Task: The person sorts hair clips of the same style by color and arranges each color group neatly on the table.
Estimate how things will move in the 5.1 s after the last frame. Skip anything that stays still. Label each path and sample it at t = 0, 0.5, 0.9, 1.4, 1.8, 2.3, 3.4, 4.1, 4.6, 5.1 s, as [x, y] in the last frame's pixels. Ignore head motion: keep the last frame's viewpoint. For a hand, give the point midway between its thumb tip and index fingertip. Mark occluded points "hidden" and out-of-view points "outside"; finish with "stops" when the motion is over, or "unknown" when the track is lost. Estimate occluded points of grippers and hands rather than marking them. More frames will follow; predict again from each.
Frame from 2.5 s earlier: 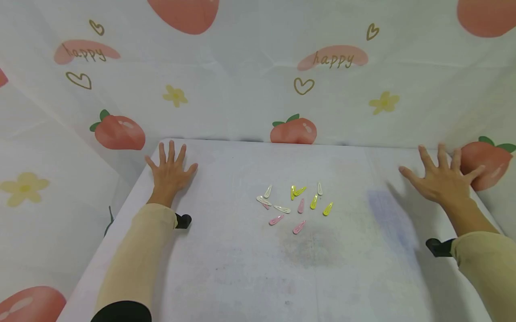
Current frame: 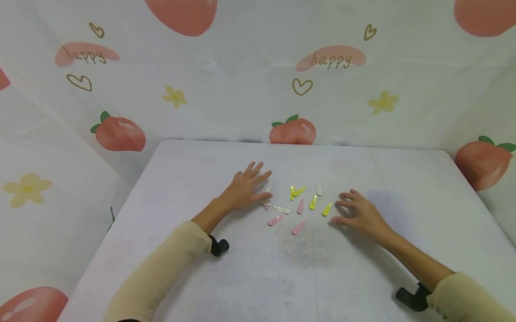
yellow hair clip: [292, 194] [292, 194] [292, 194] [292, 196] [294, 199] [295, 198] [271, 189] [228, 197] stops
left hand: [269, 184] [282, 191] [289, 191] [289, 192] [285, 198] [290, 203] [269, 191] [225, 198] [227, 195] [270, 191]

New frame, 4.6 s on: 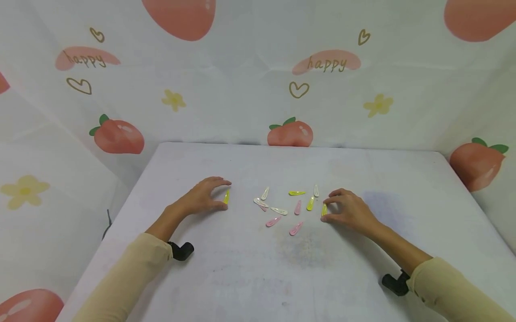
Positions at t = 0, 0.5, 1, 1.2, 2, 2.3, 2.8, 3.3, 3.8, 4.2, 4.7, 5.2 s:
yellow hair clip: [296, 193] [296, 193] [297, 194] [297, 193] [296, 192] [285, 194] [239, 191] [233, 197] stops
left hand: [225, 196] [268, 192] [288, 199] [290, 200] [295, 195] [282, 196] [237, 193] [230, 199] [232, 200] [246, 194] [296, 203] [311, 205]

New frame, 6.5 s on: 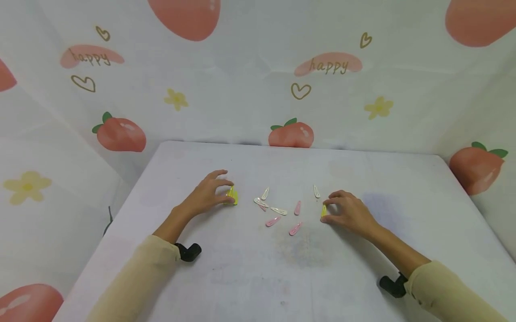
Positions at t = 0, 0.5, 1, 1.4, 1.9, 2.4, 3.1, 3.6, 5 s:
yellow hair clip: [232, 191] [220, 196] [220, 197] [219, 196] [219, 196] [219, 196] [219, 196] [220, 196] hidden
yellow hair clip: [324, 211] [324, 211] [316, 205] [278, 193] [246, 197] stops
left hand: [232, 195] [218, 199] [218, 198] [218, 198] [218, 198] [217, 198] [218, 198] [218, 198] [266, 195]
right hand: [322, 214] [321, 214] [313, 208] [276, 196] [242, 199] [239, 199] [298, 190] [314, 191] [314, 191]

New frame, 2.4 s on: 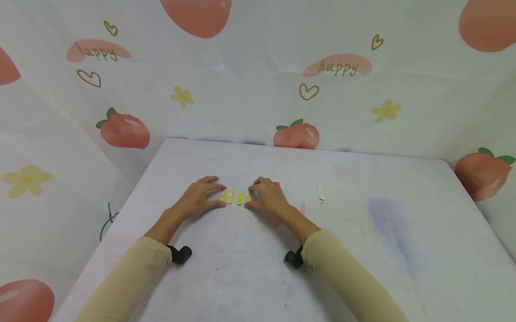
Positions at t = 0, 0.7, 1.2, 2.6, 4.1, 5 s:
white hair clip: [270, 194] [270, 194] [270, 194] [271, 194] [218, 215] hidden
left hand: [222, 198] [222, 198] [222, 198] [270, 196] [216, 219] [245, 208]
right hand: [243, 199] [303, 191] [319, 193] stops

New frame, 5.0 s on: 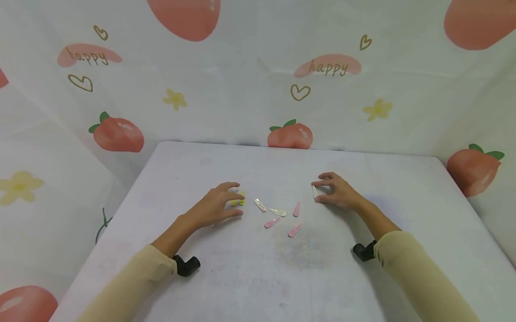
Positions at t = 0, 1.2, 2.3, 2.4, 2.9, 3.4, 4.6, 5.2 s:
white hair clip: [260, 205] [258, 203] [222, 218] [221, 220] [221, 220] hidden hidden [221, 222]
white hair clip: [278, 212] [278, 212] [278, 212] [278, 212] [278, 212] [278, 212] [262, 212] [230, 222]
left hand: [240, 209] [257, 206] [221, 221] [219, 223] [220, 222] [258, 221] [260, 214] [227, 224]

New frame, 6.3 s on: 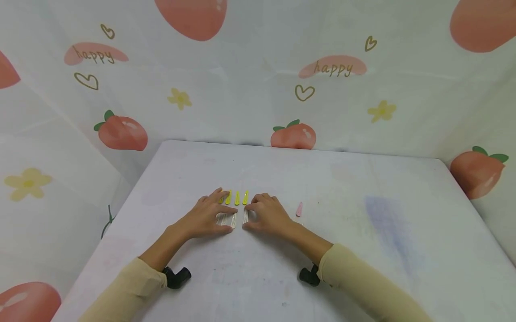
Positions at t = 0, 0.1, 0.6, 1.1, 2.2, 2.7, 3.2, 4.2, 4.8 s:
pink hair clip: [261, 204] [261, 204] [261, 204] [261, 204] [261, 204] [262, 204] [261, 206] [258, 217] [258, 218]
pink hair clip: [299, 209] [299, 209] [299, 210] [298, 210] [300, 209] [300, 208] [300, 209] [279, 213] [266, 217]
right hand: [241, 219] [241, 220] [253, 214] [293, 212] [297, 210] [297, 210] [297, 210] [277, 214] [262, 219]

